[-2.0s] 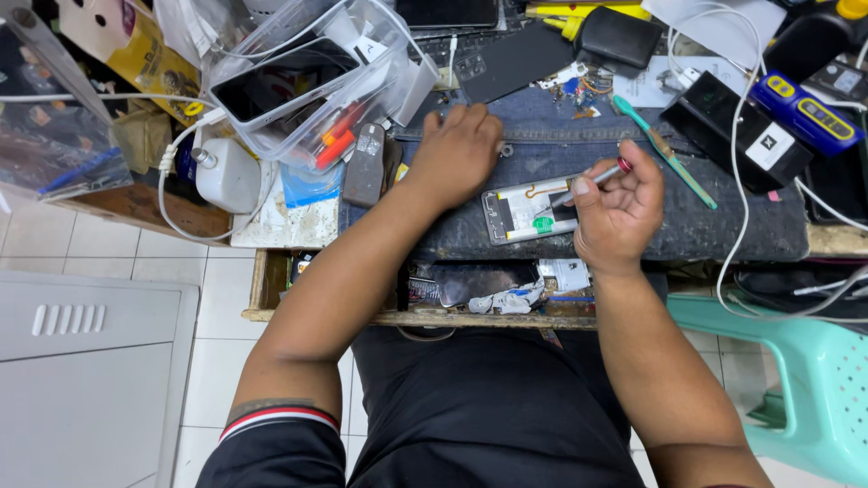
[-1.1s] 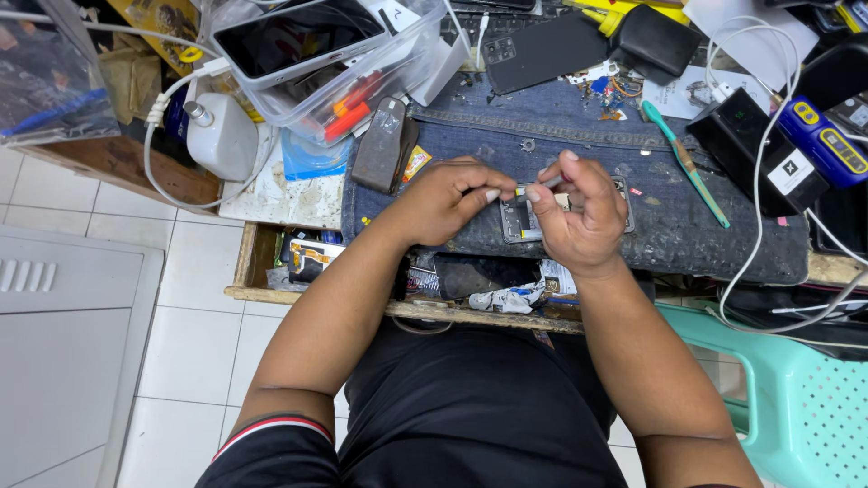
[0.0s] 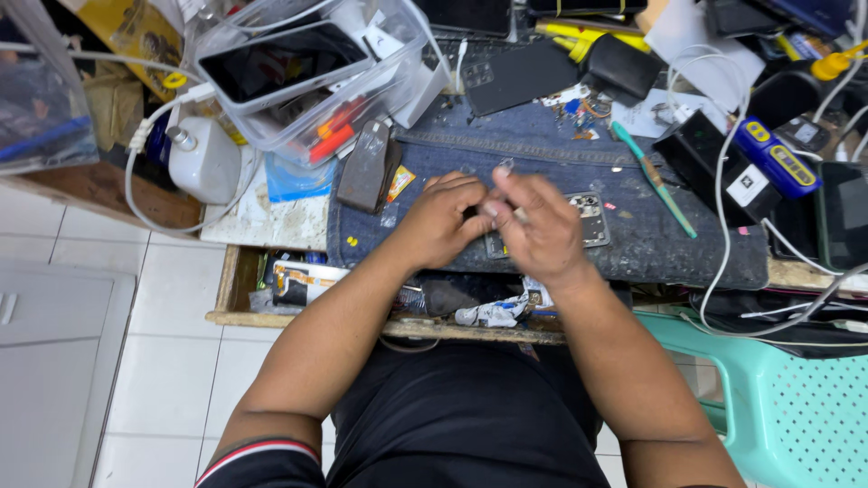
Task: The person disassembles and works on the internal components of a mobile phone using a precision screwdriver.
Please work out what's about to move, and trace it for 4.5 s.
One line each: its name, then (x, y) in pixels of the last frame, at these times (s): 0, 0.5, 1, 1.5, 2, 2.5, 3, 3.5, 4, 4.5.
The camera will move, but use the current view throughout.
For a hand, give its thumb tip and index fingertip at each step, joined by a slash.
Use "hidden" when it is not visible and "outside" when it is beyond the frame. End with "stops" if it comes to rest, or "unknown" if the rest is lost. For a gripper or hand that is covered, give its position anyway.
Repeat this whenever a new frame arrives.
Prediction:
silver precision screwdriver with red cap: (496, 198) (507, 217) (518, 237) (527, 211) (517, 202) (522, 193) (516, 182) (542, 176) (619, 197) (626, 200)
left hand: (497, 224)/(491, 207) (504, 243)/(502, 229) (508, 237)/(484, 226) (512, 228)/(495, 216) (508, 221)/(512, 198) (509, 218)/(506, 206) (471, 213)/(488, 194) (481, 218)/(488, 211) (492, 216)/(491, 205) (497, 217)/(501, 203)
right hand: (489, 206)/(497, 170) (503, 236)/(504, 202) (508, 243)/(507, 204) (502, 226)/(532, 183) (511, 208)/(523, 161) (502, 209)/(523, 165) (502, 197)/(526, 145) (527, 194)/(568, 144) (602, 204)/(661, 165) (608, 207)/(672, 169)

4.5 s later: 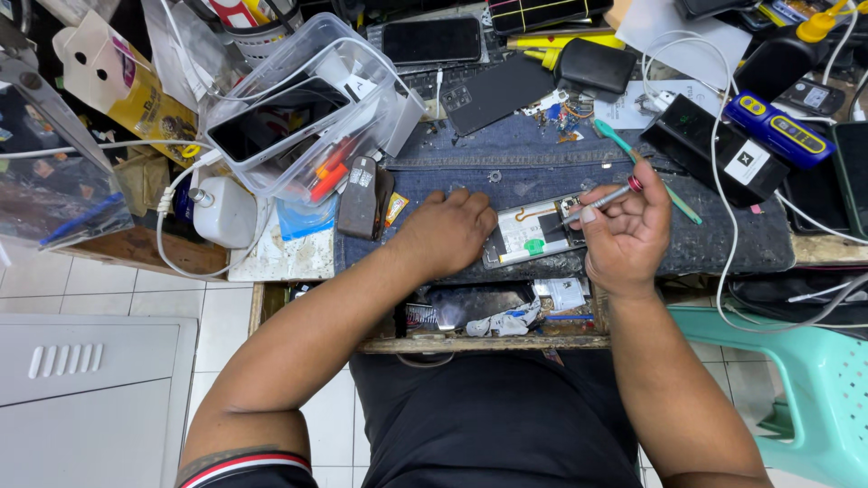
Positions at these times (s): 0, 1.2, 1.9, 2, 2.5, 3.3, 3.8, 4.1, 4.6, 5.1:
silver precision screwdriver with red cap: (601, 202) (586, 204) (487, 217) (481, 220) (476, 223) (468, 228) (468, 216) (474, 217) (510, 213) (566, 209)
left hand: (478, 238)/(482, 224) (466, 196)/(472, 184) (469, 273)/(470, 234) (470, 272)/(469, 234) (478, 248)/(464, 237) (475, 249)/(479, 231) (450, 249)/(456, 228) (455, 254)/(460, 227) (461, 259)/(473, 242) (474, 245)/(479, 237)
right hand: (586, 212)/(638, 165) (568, 215)/(617, 172) (478, 229)/(493, 190) (472, 231)/(485, 195) (459, 240)/(449, 215) (461, 239)/(455, 202) (466, 237)/(461, 188) (469, 239)/(470, 187) (498, 234)/(519, 183) (551, 223)/(600, 173)

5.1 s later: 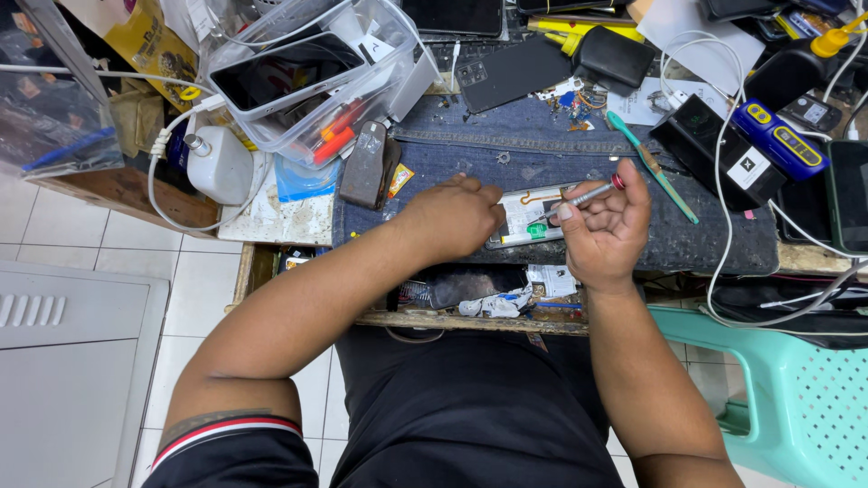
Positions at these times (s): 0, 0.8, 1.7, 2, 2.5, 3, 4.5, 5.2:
silver precision screwdriver with red cap: (583, 198) (580, 198) (523, 215) (505, 227) (499, 222) (511, 224) (506, 225) (514, 220)
left hand: (485, 225)/(489, 217) (492, 160)/(495, 140) (466, 242)/(477, 224) (463, 233)/(472, 217) (500, 244)/(497, 231) (494, 253)/(471, 199) (489, 259)/(471, 188) (488, 257)/(474, 192)
right hand: (564, 210)/(623, 165) (560, 208)/(616, 164) (511, 230)/(538, 188) (502, 236)/(512, 205) (494, 229)/(498, 202) (496, 232)/(519, 203) (493, 240)/(510, 200) (498, 232)/(521, 187)

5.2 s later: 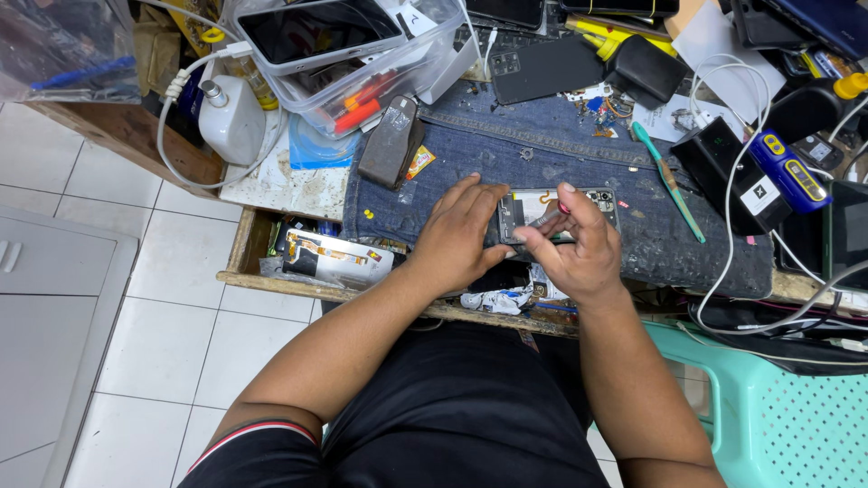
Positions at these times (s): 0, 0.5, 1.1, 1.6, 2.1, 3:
silver precision screwdriver with red cap: (545, 222) (558, 215) (612, 218) (595, 218) (550, 226) hidden
left hand: (506, 256)/(505, 187) (512, 254)/(513, 220) (511, 206)/(506, 193) (520, 159)/(523, 152) (499, 256)/(513, 236) (506, 249)/(526, 226)
right hand: (523, 232)/(562, 190) (543, 228)/(580, 183) (589, 223)/(658, 190) (573, 227)/(632, 191) (532, 233)/(569, 200) (510, 240)/(531, 221)

